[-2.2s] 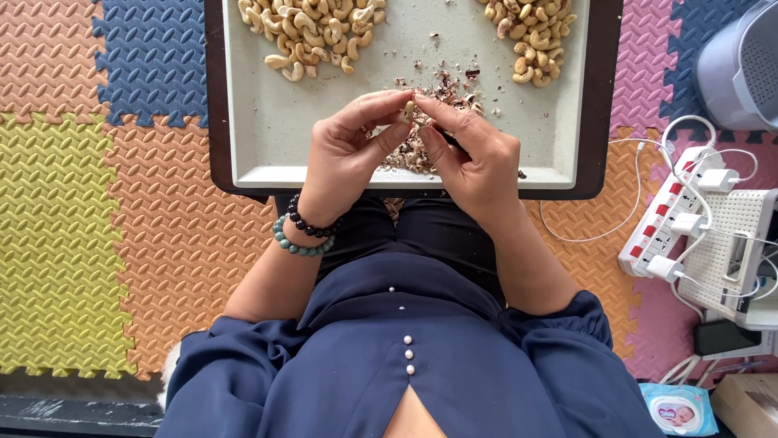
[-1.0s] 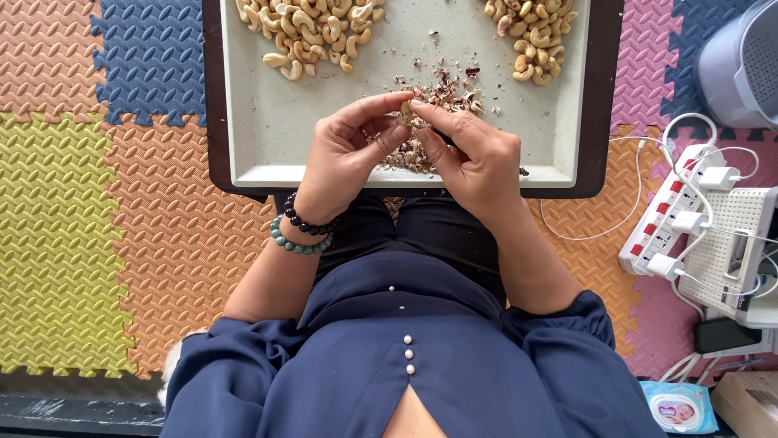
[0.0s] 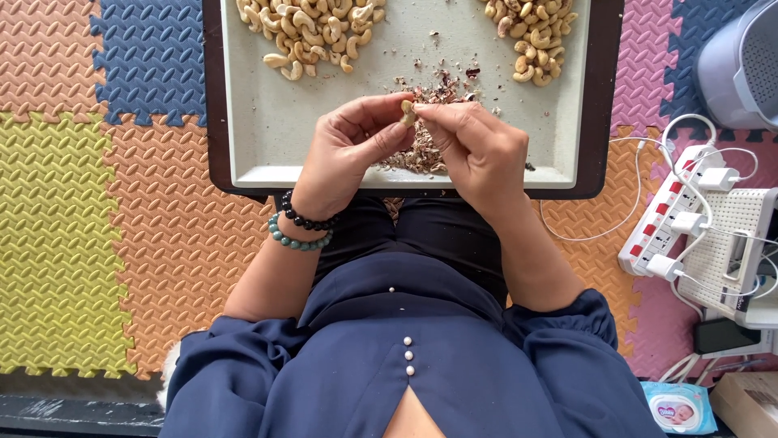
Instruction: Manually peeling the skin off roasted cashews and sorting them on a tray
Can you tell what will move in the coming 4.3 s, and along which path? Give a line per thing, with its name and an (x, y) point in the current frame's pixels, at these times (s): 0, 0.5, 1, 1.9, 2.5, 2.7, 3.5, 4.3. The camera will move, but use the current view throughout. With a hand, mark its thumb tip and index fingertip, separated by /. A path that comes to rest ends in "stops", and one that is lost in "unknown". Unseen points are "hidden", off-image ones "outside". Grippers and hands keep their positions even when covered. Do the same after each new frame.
left hand: (404, 126)/(405, 98) (407, 130)/(402, 99) (411, 131)/(403, 100) (382, 104)/(390, 88) (394, 123)/(398, 96) (396, 125)/(400, 98) (399, 125)/(401, 96) (406, 126)/(401, 90)
right hand: (426, 120)/(416, 109) (422, 127)/(412, 103) (419, 127)/(410, 106) (414, 127)/(407, 117) (415, 129)/(408, 102) (414, 129)/(407, 104) (416, 128)/(407, 109) (422, 125)/(409, 106)

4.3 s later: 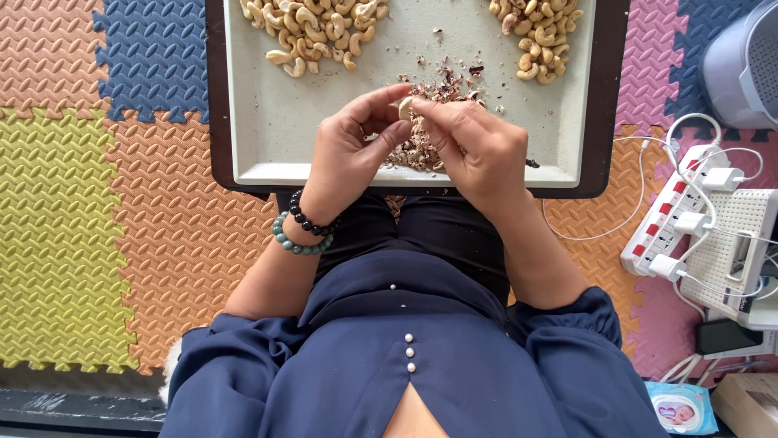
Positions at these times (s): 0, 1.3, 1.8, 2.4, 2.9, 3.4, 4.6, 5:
cashew nut: hidden hidden outside (441, 98) (417, 102) (413, 103) (412, 101) (408, 99)
small black peeling knife: (532, 164) (593, 170) (595, 171) (553, 171) (544, 165) (541, 166) (531, 172) (532, 171)
left hand: (408, 125)/(403, 88) (377, 11)/outside (470, 2)/outside (439, 122)/(441, 79) (414, 111)/(412, 80) (403, 104)/(413, 93) (407, 105)/(415, 88) (402, 102)/(409, 84)
right hand: (424, 123)/(412, 104) (494, 94)/(489, 76) (509, 91)/(508, 70) (454, 118)/(453, 93) (437, 119)/(427, 97) (435, 124)/(423, 114) (432, 116)/(422, 109) (437, 110)/(422, 101)

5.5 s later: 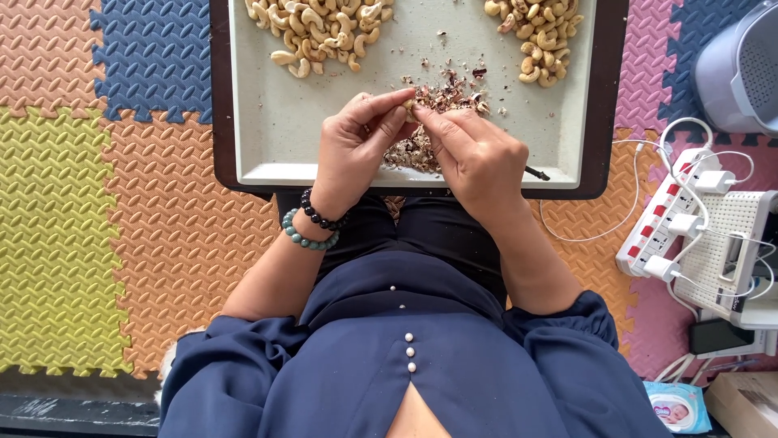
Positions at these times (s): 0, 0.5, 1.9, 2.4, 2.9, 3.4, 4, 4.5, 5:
small black peeling knife: (536, 173) (524, 177) (533, 161) (533, 160) (532, 161) (533, 161) (539, 159) (534, 158) (546, 152)
left hand: (399, 110)/(406, 89) (399, 107)/(407, 91) (406, 126)/(407, 96) (412, 122)/(410, 89) (414, 127)/(411, 97) (410, 124)/(409, 94) (414, 126)/(412, 88) stops

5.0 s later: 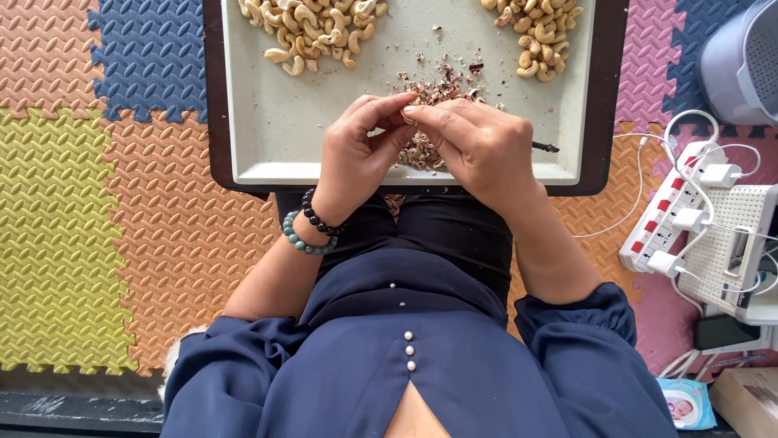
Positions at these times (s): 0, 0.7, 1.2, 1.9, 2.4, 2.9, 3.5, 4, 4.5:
cashew nut: (408, 114) (401, 105) (401, 108) (409, 114) (407, 109) (408, 112) (408, 102) (400, 101) (398, 104)
small black peeling knife: (545, 147) (527, 166) (524, 164) (522, 164) (527, 158) (538, 157) (528, 161) (522, 161) (520, 160)
left hand: (414, 124)/(410, 88) (403, 113)/(397, 88) (408, 119)/(397, 100) (412, 124)/(402, 105) (411, 119)/(404, 95) (413, 123)/(407, 104) (406, 116)/(405, 84) (390, 99)/(400, 89) (388, 97)/(397, 92)
right hand: (419, 123)/(408, 110) (424, 111)/(412, 99) (420, 115)/(408, 100) (420, 111)/(414, 103) (423, 114)/(414, 99) (426, 111)/(417, 101) (432, 107)/(422, 88) (420, 113)/(410, 102) (418, 116)/(407, 107)

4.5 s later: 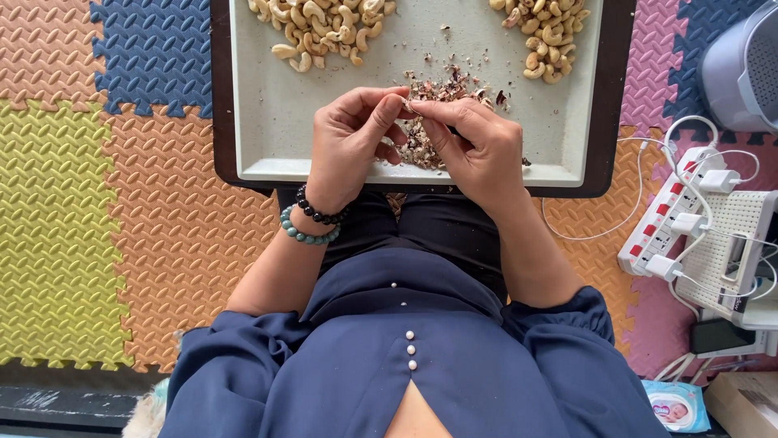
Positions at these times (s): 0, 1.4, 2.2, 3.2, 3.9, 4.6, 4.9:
left hand: (395, 97)/(404, 91) (388, 101)/(397, 85) (394, 105)/(406, 91) (416, 126)/(419, 90) stops

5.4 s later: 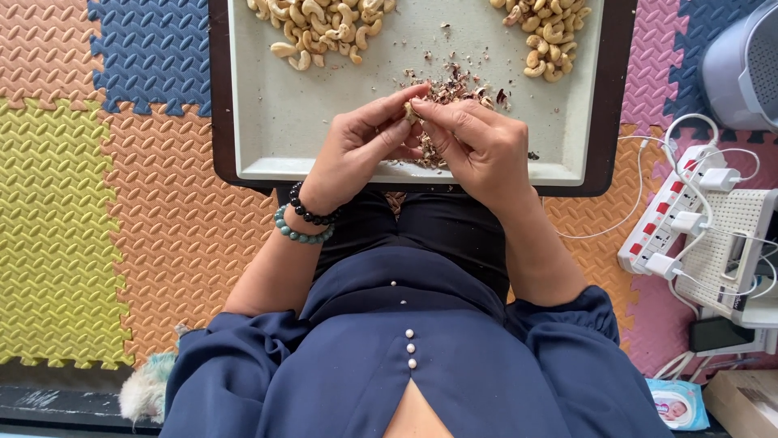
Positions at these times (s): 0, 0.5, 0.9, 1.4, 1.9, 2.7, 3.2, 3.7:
left hand: (407, 123)/(416, 88) (410, 128)/(410, 85) (401, 115)/(416, 82) (398, 108)/(418, 83) (404, 113)/(417, 87) stops

